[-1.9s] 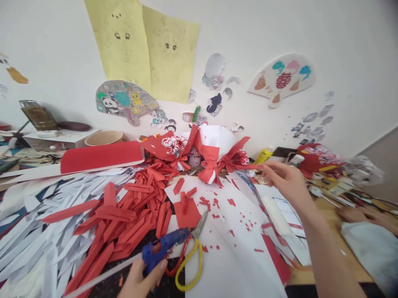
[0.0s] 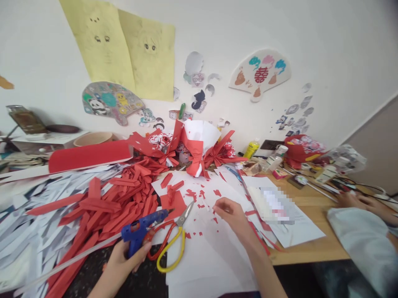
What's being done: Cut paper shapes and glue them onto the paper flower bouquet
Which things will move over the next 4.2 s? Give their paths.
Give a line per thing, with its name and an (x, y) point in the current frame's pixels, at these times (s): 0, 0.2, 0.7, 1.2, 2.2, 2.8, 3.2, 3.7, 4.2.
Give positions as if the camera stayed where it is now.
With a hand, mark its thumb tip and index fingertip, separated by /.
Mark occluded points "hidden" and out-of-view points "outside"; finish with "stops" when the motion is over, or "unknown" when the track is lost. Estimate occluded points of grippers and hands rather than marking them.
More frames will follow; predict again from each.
blue hot glue gun: (138, 229) (136, 226) (140, 216) stops
left hand: (152, 241)/(141, 256) (155, 240)/(149, 244) (157, 229)/(152, 227) (155, 229)/(150, 230) stops
right hand: (214, 206)/(216, 209) (181, 217)/(185, 219) (157, 230)/(163, 230) (199, 215)/(201, 217) (207, 211)/(204, 207) (209, 208)/(206, 204) (208, 209)/(206, 206) (210, 213)/(207, 214) (211, 211)/(208, 213)

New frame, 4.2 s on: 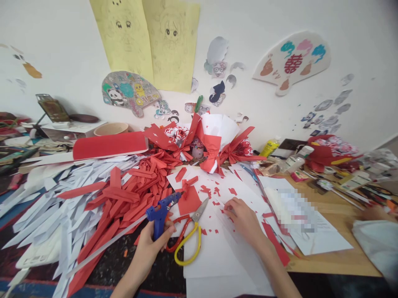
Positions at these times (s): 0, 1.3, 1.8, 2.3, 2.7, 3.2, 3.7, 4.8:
blue hot glue gun: (160, 212) (164, 216) (165, 217) (166, 217) (166, 217) (152, 243) (161, 261) (166, 257)
small red paper cutout: (224, 208) (181, 235) (181, 235) (182, 236) (182, 236) (200, 230) (204, 235) (210, 239)
left hand: (175, 226)/(170, 222) (179, 233)/(175, 224) (179, 233)/(176, 223) (181, 233)/(177, 224) (181, 233)/(177, 225) (155, 250)/(155, 259) (155, 270)/(155, 250) (157, 268)/(158, 249)
right hand: (228, 209)/(225, 212) (181, 234)/(184, 236) (182, 234)/(185, 236) (184, 237)/(183, 239) (186, 238)/(184, 241) (211, 245)/(197, 236) (219, 255)/(203, 248) (225, 258)/(213, 247)

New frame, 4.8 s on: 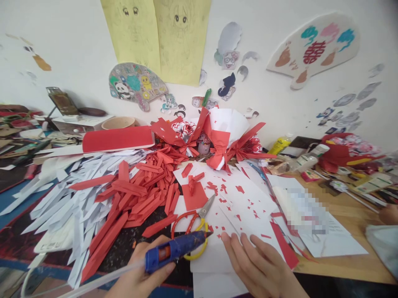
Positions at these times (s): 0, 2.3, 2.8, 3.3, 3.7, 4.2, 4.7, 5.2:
blue hot glue gun: (173, 250) (197, 227) stops
small red paper cutout: (220, 237) hidden hidden hidden (223, 179) (214, 188) (216, 192) (218, 194)

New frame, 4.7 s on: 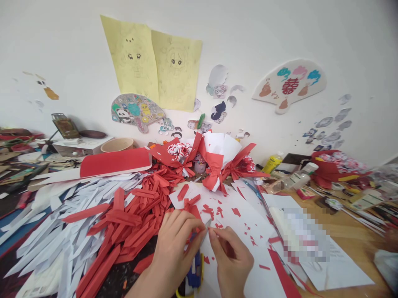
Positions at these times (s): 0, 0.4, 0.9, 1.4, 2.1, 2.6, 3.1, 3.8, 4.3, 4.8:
blue hot glue gun: (195, 270) (195, 270) (195, 270) (195, 270) (195, 270) (195, 270) (195, 270) (195, 270) (195, 270) (176, 258)
small red paper cutout: (207, 228) (210, 230) (213, 194) hidden hidden hidden (221, 149) stops
left hand: (201, 229)/(203, 231) (202, 230)/(205, 232) (210, 193)/(209, 196) (217, 147)/(215, 150) (217, 147)/(217, 149) (218, 147)/(217, 149) (208, 147)/(202, 151) (171, 283)/(171, 255) (178, 273)/(183, 250) (162, 281)/(167, 258)
right hand: (210, 232)/(209, 233) (211, 235)/(210, 235) (224, 213)/(221, 214) (220, 178)/(234, 170) (216, 178)/(231, 170) (215, 178)/(228, 170) unknown

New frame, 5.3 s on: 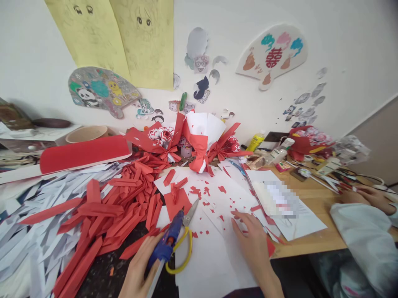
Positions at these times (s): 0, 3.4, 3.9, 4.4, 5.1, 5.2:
blue hot glue gun: (168, 241) hidden hidden hidden (159, 245) (160, 243)
right hand: (236, 219)/(233, 214) (234, 216)/(231, 214) (215, 220)/(210, 218) (207, 220)/(206, 224) (197, 250)/(193, 252) (198, 251)/(193, 254)

